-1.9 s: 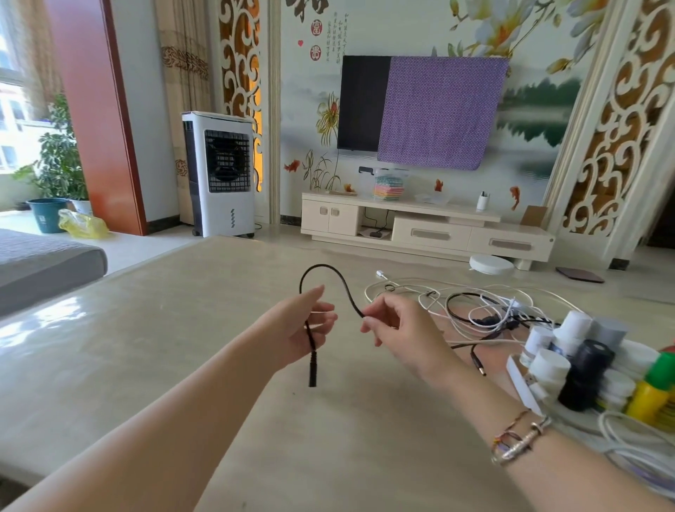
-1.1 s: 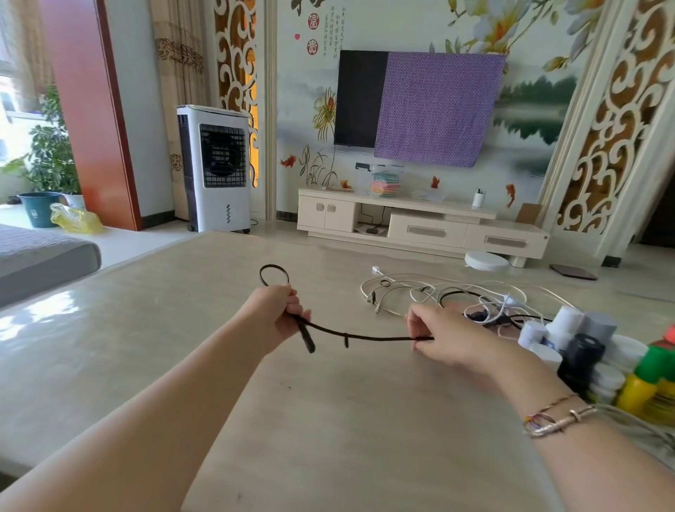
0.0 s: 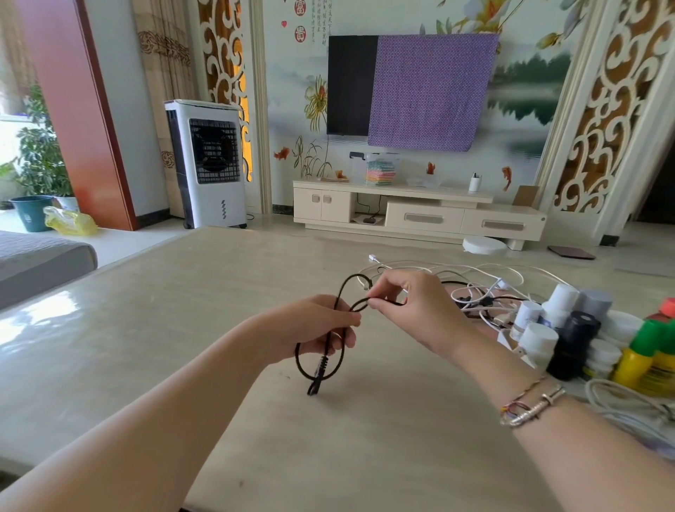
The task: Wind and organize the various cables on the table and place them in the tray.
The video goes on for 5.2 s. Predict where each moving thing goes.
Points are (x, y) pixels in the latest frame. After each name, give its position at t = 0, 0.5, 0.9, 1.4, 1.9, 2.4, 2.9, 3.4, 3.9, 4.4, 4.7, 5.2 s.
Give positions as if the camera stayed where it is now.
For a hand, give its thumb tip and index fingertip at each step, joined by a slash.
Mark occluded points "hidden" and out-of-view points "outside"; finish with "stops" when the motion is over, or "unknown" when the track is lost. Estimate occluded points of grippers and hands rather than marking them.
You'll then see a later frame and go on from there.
black power cord: (332, 333) (280, 288) (317, 304) (296, 287) (262, 284) (304, 302) (339, 328) (307, 317) (301, 318) (313, 319) (314, 315) (286, 292)
left hand: (361, 317)/(356, 324) (294, 267)/(295, 272) (348, 271)/(342, 290) (310, 261)/(312, 268) (262, 249)/(261, 256) (327, 262)/(318, 282) (379, 315)/(377, 320) (350, 294)/(341, 308) (347, 270)/(319, 304) (362, 273)/(326, 300) (335, 259)/(321, 294) (301, 238)/(285, 278)
right hand: (369, 301)/(369, 300) (389, 296)/(385, 306) (351, 303)/(352, 315) (355, 327)/(348, 323) (375, 330)/(378, 343) (363, 291)/(373, 309) (357, 286)/(377, 292) (368, 300)/(368, 303) (368, 303)/(379, 305) (376, 272)/(382, 277) (358, 285)/(364, 289) (362, 295)/(347, 299)

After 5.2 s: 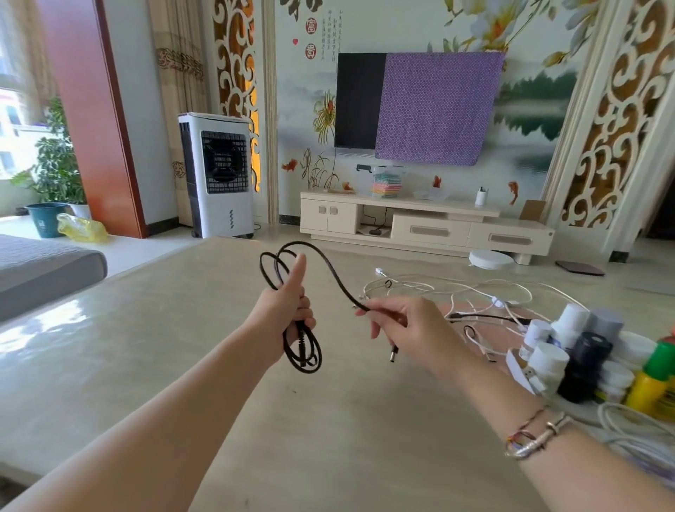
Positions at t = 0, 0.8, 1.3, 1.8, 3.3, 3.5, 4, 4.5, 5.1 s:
black power cord: (295, 306) (297, 311) (286, 309) (295, 300) (326, 311) (340, 313) (351, 316) (342, 301) (324, 298)
black twist tie: hidden (371, 354) (338, 370) (345, 348) (350, 317) (348, 301) (363, 288) (379, 282) (356, 284)
left hand: (311, 252)/(294, 292) (309, 278)/(309, 293) (296, 269)/(294, 285) (301, 263)/(304, 280) (322, 267)/(327, 284) (340, 268)/(349, 289) (367, 285)/(387, 288) (374, 282)/(375, 286) (350, 271)/(341, 280)
right hand: (370, 311)/(355, 314) (396, 344)/(371, 346) (351, 346)/(337, 339) (343, 353)/(341, 351) (351, 325)/(352, 320) (348, 304)/(351, 300) (361, 284)/(369, 285) (388, 281)/(399, 273) (383, 268)/(397, 291)

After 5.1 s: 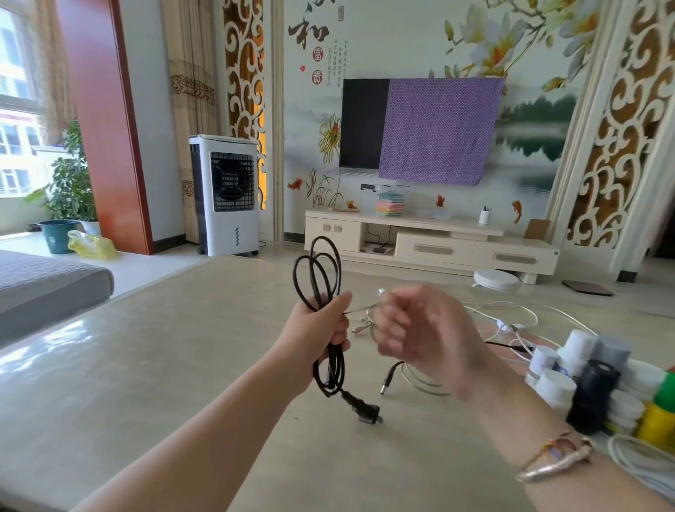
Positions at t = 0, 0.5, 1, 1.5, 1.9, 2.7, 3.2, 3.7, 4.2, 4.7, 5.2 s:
black power cord: (327, 322) (360, 324) (366, 362) (364, 359) (362, 352) (364, 332) (386, 349) (403, 342) (423, 329) outside outside
black twist tie: (359, 309) (402, 285) (400, 309) (399, 313) (366, 349) (366, 330) (384, 348) (396, 342) (413, 327) (617, 350) outside
left hand: (353, 295)/(343, 305) (387, 308)/(380, 325) (387, 371)/(368, 378) (354, 375)/(344, 378) (370, 358)/(348, 368) (354, 317)/(344, 327) (366, 309)/(372, 337) (395, 317)/(394, 338) (395, 343)/(388, 349) (539, 357)/(539, 363) (613, 428)/(594, 421)
right hand: (385, 295)/(399, 318) (406, 265)/(362, 274) (386, 302)/(373, 309) (387, 300)/(358, 319) (355, 346)/(363, 346) (374, 329)/(397, 327) (401, 329)/(401, 334) (428, 298)/(442, 296) (453, 281)/(467, 280) outside outside

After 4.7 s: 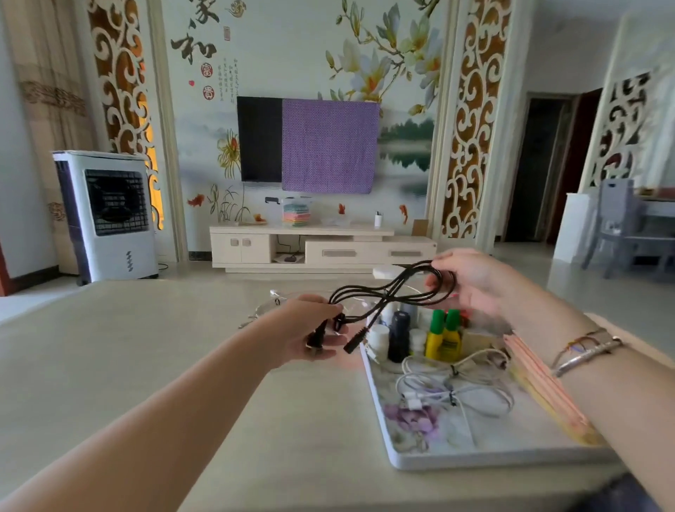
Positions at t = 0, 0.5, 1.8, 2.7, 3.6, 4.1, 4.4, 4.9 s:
black power cord: (385, 298) (459, 369) (461, 374) (418, 353) (418, 353) hidden hidden hidden
beige USB cable: (262, 311) (262, 311) (262, 311) (262, 311) (245, 312) (273, 329) (242, 308) (214, 299)
black twist tie: (386, 298) (452, 371) hidden hidden hidden hidden hidden hidden
black twist tie: (275, 304) (275, 304) (275, 304) (275, 304) (275, 304) (275, 304) (237, 300) (224, 353)
left hand: (343, 311)/(341, 314) (398, 350)/(394, 350) (444, 391)/(455, 353) (275, 346)/(274, 336) (241, 354)/(249, 347) (208, 337)/(228, 333) (205, 317)/(213, 296) (207, 318)/(220, 317)
right hand: (432, 267)/(427, 264) (472, 338)/(478, 351) (469, 370)/(459, 330) (321, 331)/(313, 324) (286, 326)/(286, 332) (298, 317)/(308, 315) (288, 294)/(282, 293) (262, 278)/(256, 277)

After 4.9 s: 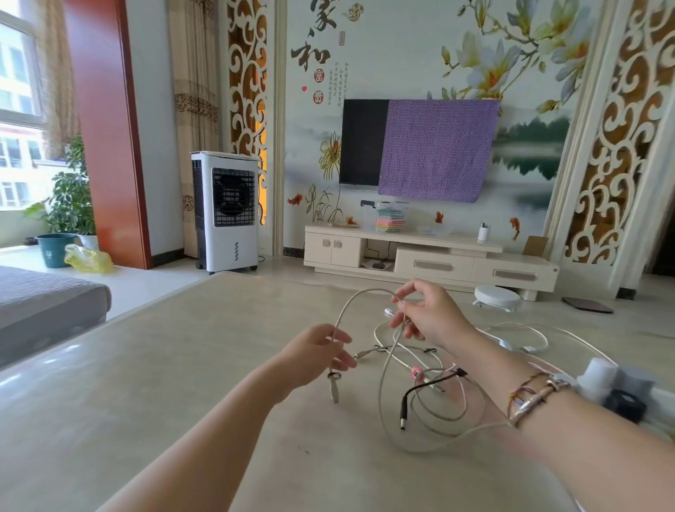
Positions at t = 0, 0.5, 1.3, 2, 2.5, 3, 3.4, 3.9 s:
beige USB cable: (390, 348) (396, 364) (407, 359) (363, 355) (340, 344) (287, 362) (338, 378) (334, 358)
black twist tie: (334, 376) (330, 366) (323, 351) (352, 323) (339, 313) (274, 300) (355, 342) hidden
left hand: (338, 344)/(350, 345) (350, 425)/(342, 392) (332, 364)/(326, 363) (380, 338)/(370, 329) (347, 324)/(352, 321) (283, 309)/(281, 308) (365, 353)/(367, 360) (368, 332)/(361, 337)
right hand: (402, 303)/(395, 302) (412, 317)/(404, 314) (433, 324)/(426, 317) (367, 302)/(365, 302) (356, 347)/(367, 350) (410, 377)/(411, 376) (371, 368)/(380, 355) (388, 336)/(403, 334)

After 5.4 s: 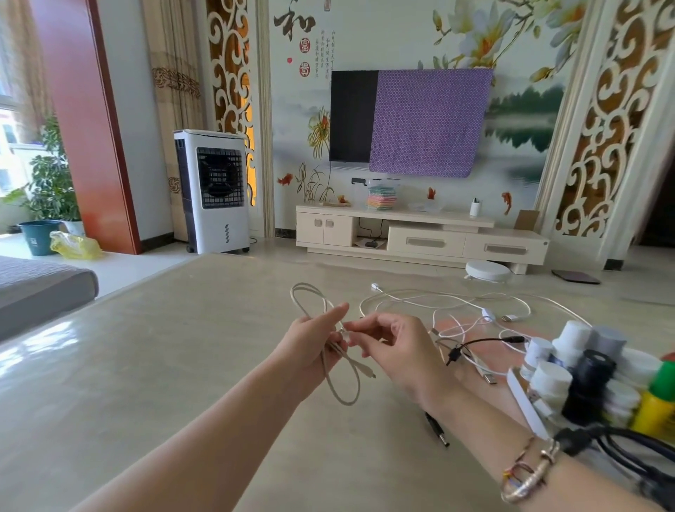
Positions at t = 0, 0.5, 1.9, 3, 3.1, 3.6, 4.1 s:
beige USB cable: (332, 343) (307, 322) (350, 343) (351, 342) (349, 340) (346, 334) (370, 336)
black twist tie: hidden (302, 294) (365, 317) (374, 315) (375, 314) (374, 322) (403, 297)
left hand: (350, 306)/(345, 322) (301, 281)/(304, 298) (364, 308)/(379, 321) (374, 323)/(382, 326) (370, 315)/(376, 324) (363, 313)/(364, 322) (391, 313)/(392, 317)
right hand: (346, 334)/(342, 328) (383, 350)/(378, 348) (362, 316)/(381, 336) (382, 319)/(382, 321) (380, 317)/(383, 318) (393, 325)/(405, 338) (398, 292)/(396, 281)

